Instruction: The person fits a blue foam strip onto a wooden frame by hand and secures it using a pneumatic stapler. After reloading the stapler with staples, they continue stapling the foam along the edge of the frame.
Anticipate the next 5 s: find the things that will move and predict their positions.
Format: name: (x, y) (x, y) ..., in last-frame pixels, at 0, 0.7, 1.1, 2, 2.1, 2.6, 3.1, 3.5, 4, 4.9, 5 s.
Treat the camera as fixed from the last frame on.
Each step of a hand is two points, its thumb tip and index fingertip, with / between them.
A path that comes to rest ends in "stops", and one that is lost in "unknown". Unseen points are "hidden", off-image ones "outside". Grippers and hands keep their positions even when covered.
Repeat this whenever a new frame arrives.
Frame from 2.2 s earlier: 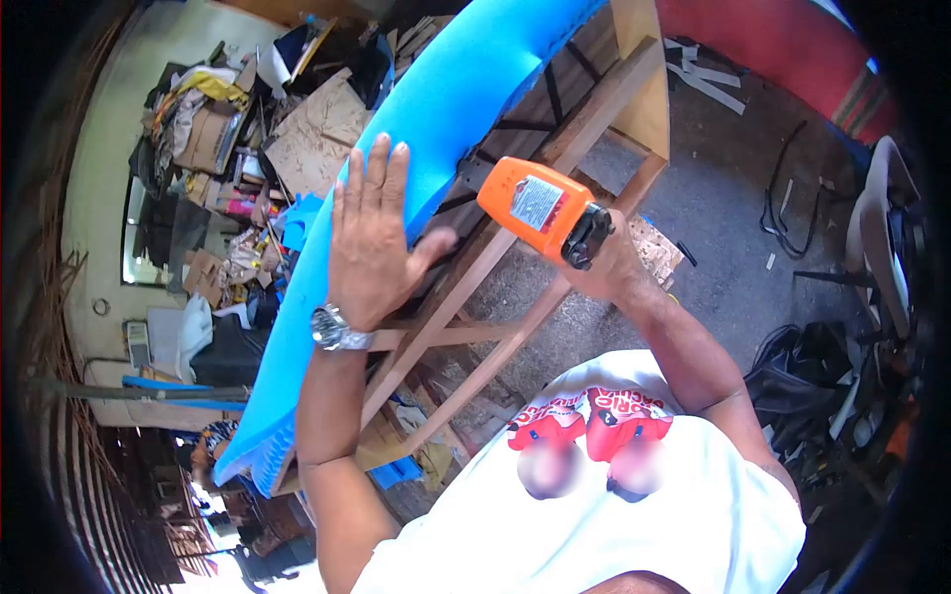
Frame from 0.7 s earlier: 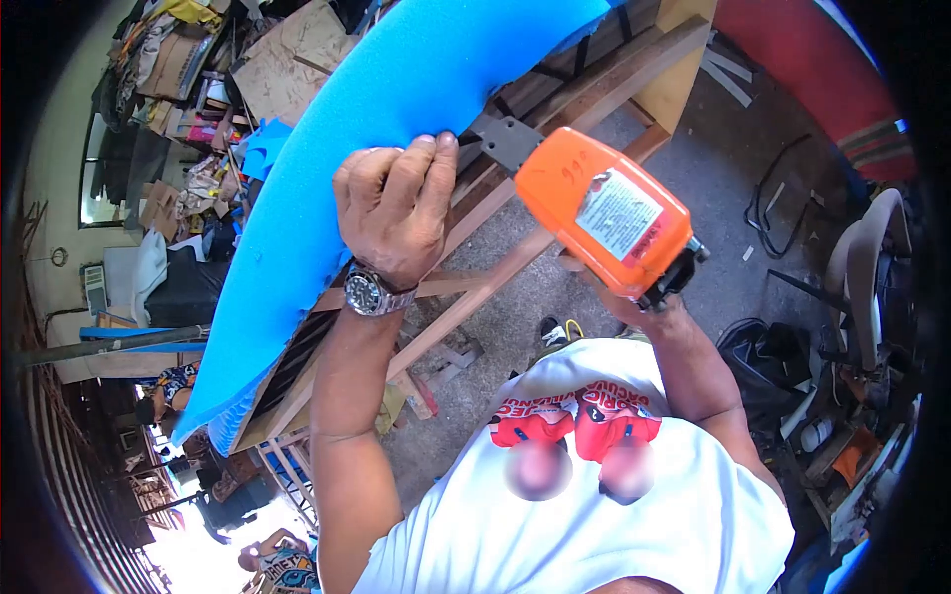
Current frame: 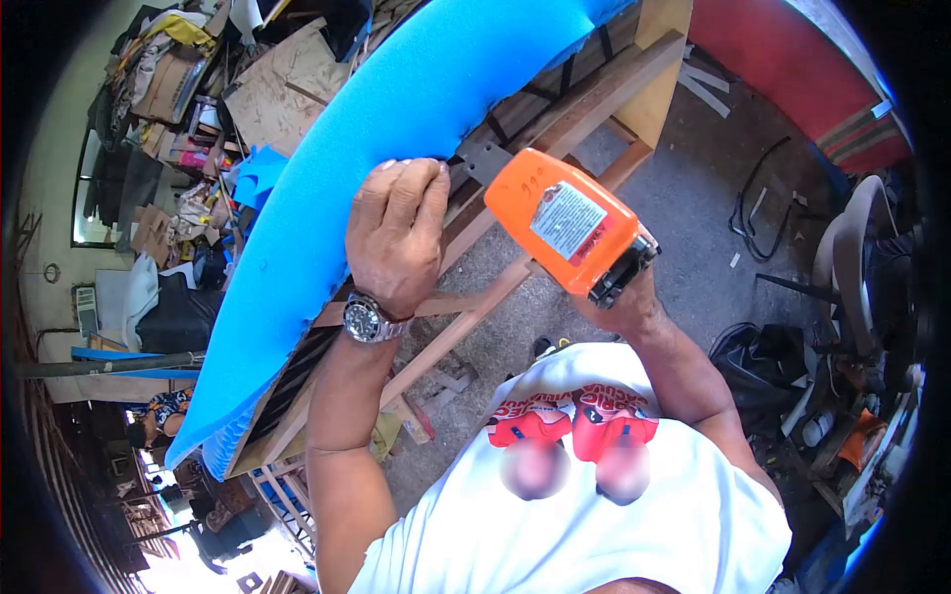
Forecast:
orange pneumatic stapler: (562, 223) (555, 227) (542, 236) (533, 262) (531, 264) (524, 259) (508, 268) (488, 274) (476, 294) (667, 238) (694, 220)
long blue foam strip: (349, 163) (324, 181) (327, 193) (370, 184) (373, 186) (358, 196) (347, 210) (337, 224) (308, 245) (407, 134) (448, 94)
left hand: (435, 194)/(442, 171) (401, 201)/(406, 160) (401, 214)/(416, 170) (396, 187)/(348, 77) (395, 185)/(347, 79) (381, 201)/(348, 89) (374, 218)/(347, 101) (366, 224)/(347, 107) (311, 208)/(331, 117) (416, 70)/(398, 33) (510, 19)/outside
right hand: (554, 272)/(558, 234) (539, 278)/(544, 247) (527, 291)/(533, 247) (525, 307)/(525, 279) (518, 312)/(522, 282) (511, 302)/(510, 279) (499, 311)/(496, 287) (483, 320)/(482, 292) (462, 338)/(466, 310) (621, 277)/(652, 247) (650, 255)/(681, 228)

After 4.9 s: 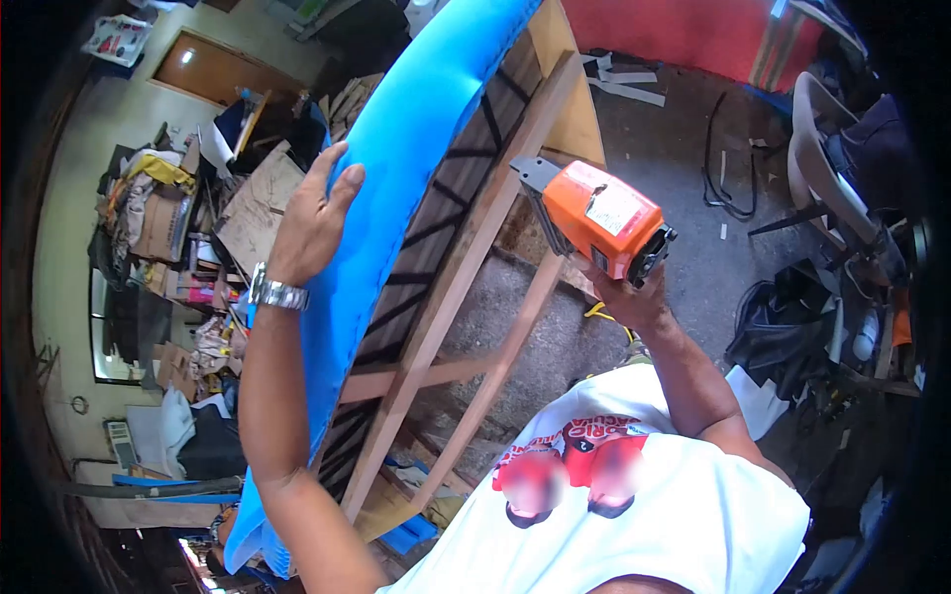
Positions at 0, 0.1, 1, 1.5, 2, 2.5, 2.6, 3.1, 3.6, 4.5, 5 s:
orange pneumatic stapler: (597, 220) (616, 195) (566, 123) (564, 130) (551, 138) (548, 147) (546, 152) (539, 161) (533, 181) (626, 316) (576, 395)
long blue foam strip: (371, 215) (390, 177) (424, 117) (422, 122) (418, 128) (414, 140) (414, 143) (410, 152) (390, 160) (236, 497) (236, 497)
yellow air hose: (597, 312) (597, 312) (597, 312) (597, 312) (597, 312) (597, 312) hidden hidden hidden (586, 404) outside
left hand: (360, 166)/(344, 143) (409, 108)/(373, 90) (457, 106)/(402, 46) (458, 117)/(405, 46) (452, 129)/(406, 49) (446, 141)/(407, 54) (448, 139)/(408, 53) (439, 148)/(410, 57) (381, 95)/(395, 81) (570, 403)/(563, 405) (573, 529)/(574, 527)
right hand: (573, 268)/(589, 233) (592, 241)/(608, 207) (574, 161)/(570, 138) (569, 171)/(567, 145) (560, 174)/(557, 152) (556, 189)/(551, 161) (558, 194)/(553, 162) (555, 205)/(547, 170) (547, 225)/(534, 179) (634, 332)/(639, 316) (604, 415)/(609, 393)

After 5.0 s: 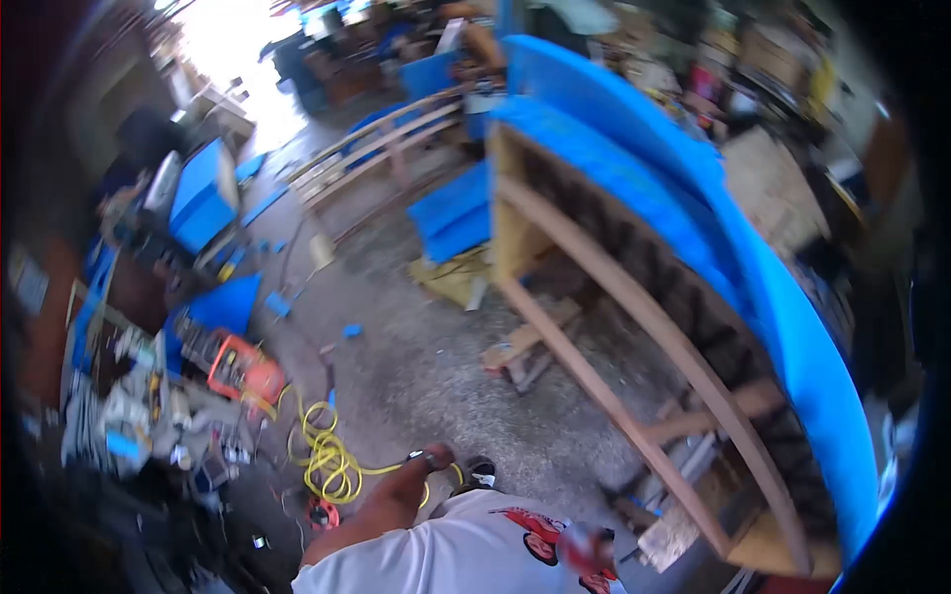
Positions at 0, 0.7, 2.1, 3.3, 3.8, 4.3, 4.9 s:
orange pneumatic stapler: (611, 517) (544, 433) hidden hidden (429, 288) (439, 201) (451, 167)
long blue foam strip: (743, 245) (743, 245) (743, 245) (673, 191) (614, 176) (579, 145) (561, 143)
left hand: (453, 464)/(451, 461) (380, 416)/(381, 417) (428, 203)/(433, 207) (562, 82)/(588, 104) (510, 88)/(537, 97) (492, 105)/(519, 108) (496, 123)/(517, 116)
right hand: (586, 538)/(595, 540) (533, 447)/(548, 452) unknown

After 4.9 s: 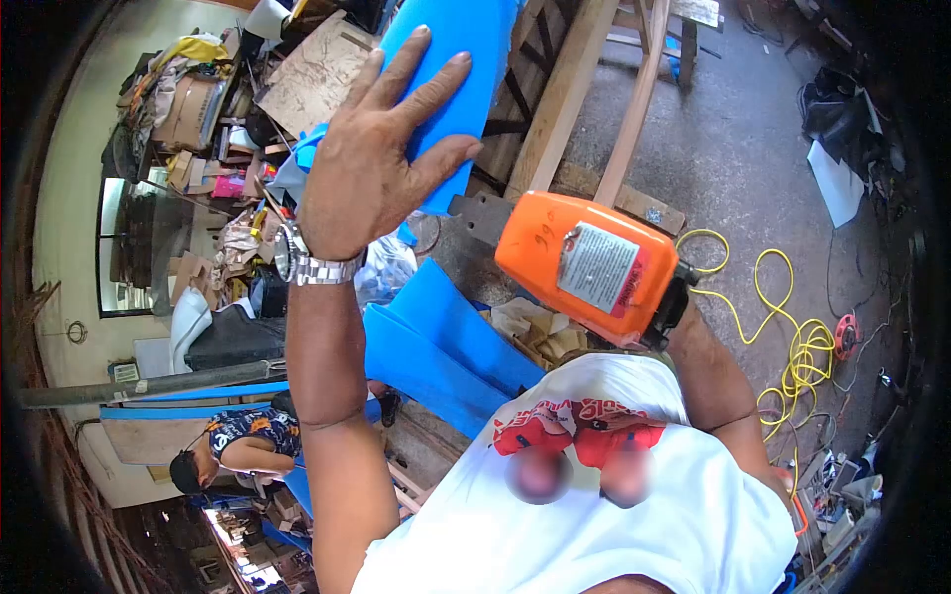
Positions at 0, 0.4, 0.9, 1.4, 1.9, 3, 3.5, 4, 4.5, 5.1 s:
orange pneumatic stapler: (587, 264) (564, 264) (576, 240) (550, 245) (564, 230) (623, 62) (616, 71) (620, 61) (635, 82) (617, 98)
long blue foam strip: (453, 74) (455, 76) (456, 58) (439, 34) outside outside outside (474, 11) (474, 22) (467, 33)
left hand: (473, 148)/(466, 62) (474, 149)/(466, 62) (471, 144)/(466, 60) outside outside (521, 37)/outside (531, 70)/outside (510, 53)/outside (497, 51)/outside (501, 78)/outside
right hand: (581, 317)/(573, 267) (569, 317)/(562, 261) (571, 300)/(575, 244) (566, 286)/(563, 230) (596, 264)/(579, 196) (636, 106)/(640, 73) (624, 119)/(631, 91) (630, 114)/(629, 81) (648, 118)/(637, 71) (633, 147)/(628, 102)

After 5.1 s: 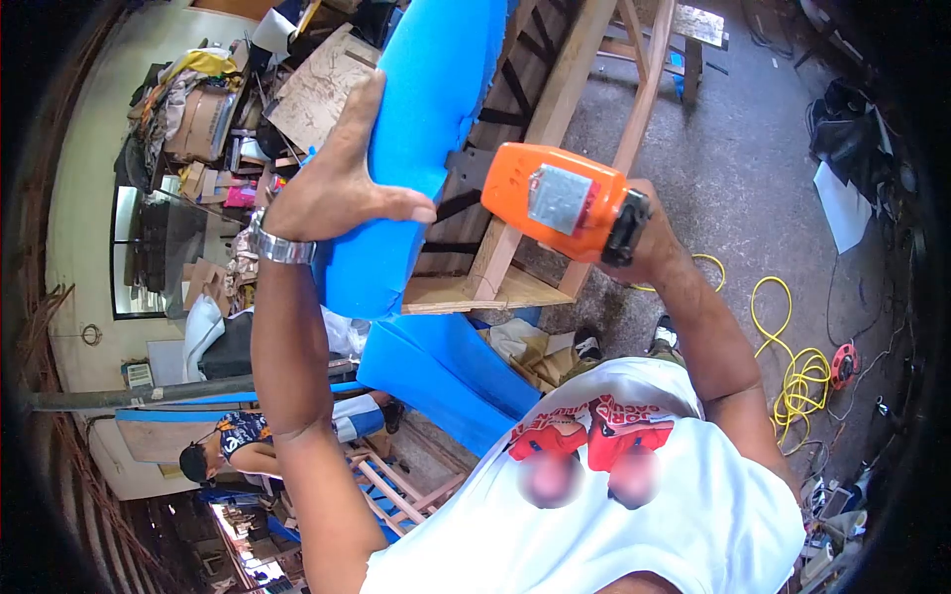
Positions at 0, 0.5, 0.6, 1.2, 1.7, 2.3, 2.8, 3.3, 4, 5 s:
orange pneumatic stapler: (557, 202) (592, 192) (603, 182) (682, 260) (697, 276) (707, 308) (663, 430) (679, 521) (725, 588) (794, 525)
long blue foam strip: (423, 119) (427, 125) (420, 126) outside stops
left hand: (431, 208)/(377, 77) (422, 183)/(376, 78) (377, 134)/(374, 81) (632, 294)/(621, 246) (655, 290)/(636, 269) (655, 319)/(637, 295) (589, 468)/(608, 434) (608, 527)/(629, 511) (726, 572)/(722, 552) (763, 536)/(766, 530)
right hand: (569, 253)/(567, 207) (579, 250)/(580, 211) (583, 239)/(587, 220) (696, 252)/(673, 265) (717, 270)/(690, 279) (725, 312)/(700, 315) (696, 433)/(669, 400) (699, 524)/(685, 502) outside/(724, 592) unknown

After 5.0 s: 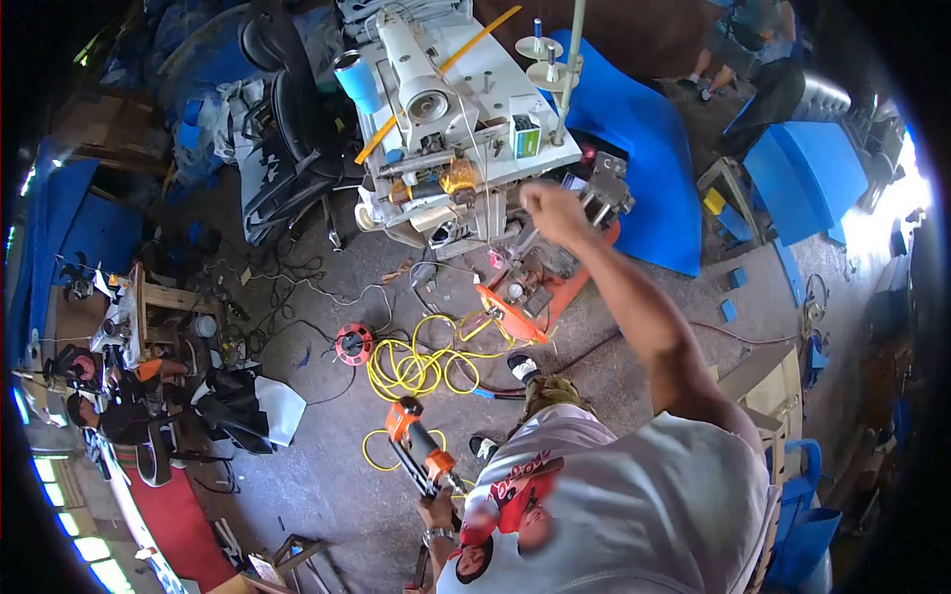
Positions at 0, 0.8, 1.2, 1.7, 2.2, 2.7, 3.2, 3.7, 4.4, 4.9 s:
orange pneumatic stapler: (419, 443) (434, 460) (435, 464) (445, 471) (450, 473) (448, 471) (418, 480) (412, 506) outside (282, 591)
strip of staples: hidden hidden hidden hidden hidden hidden (505, 83) (356, 507) hidden hidden
left hand: (450, 488)/(444, 491) (488, 492)/(485, 499) (487, 489)/(481, 498) (491, 489)/(497, 497) (495, 487)/(497, 494) (495, 487)/(497, 495) (469, 514)/(454, 523) (447, 548)/(430, 550) outside outside
right hand: (528, 202)/(526, 203) (523, 126)/(528, 116) (521, 125)/(520, 120) (522, 122)/(516, 120) (530, 115)/(520, 114) (534, 118)/(522, 113) (498, 76)/(495, 65) (358, 502)/(345, 499) (331, 590)/(318, 576) (271, 570)/(286, 580)

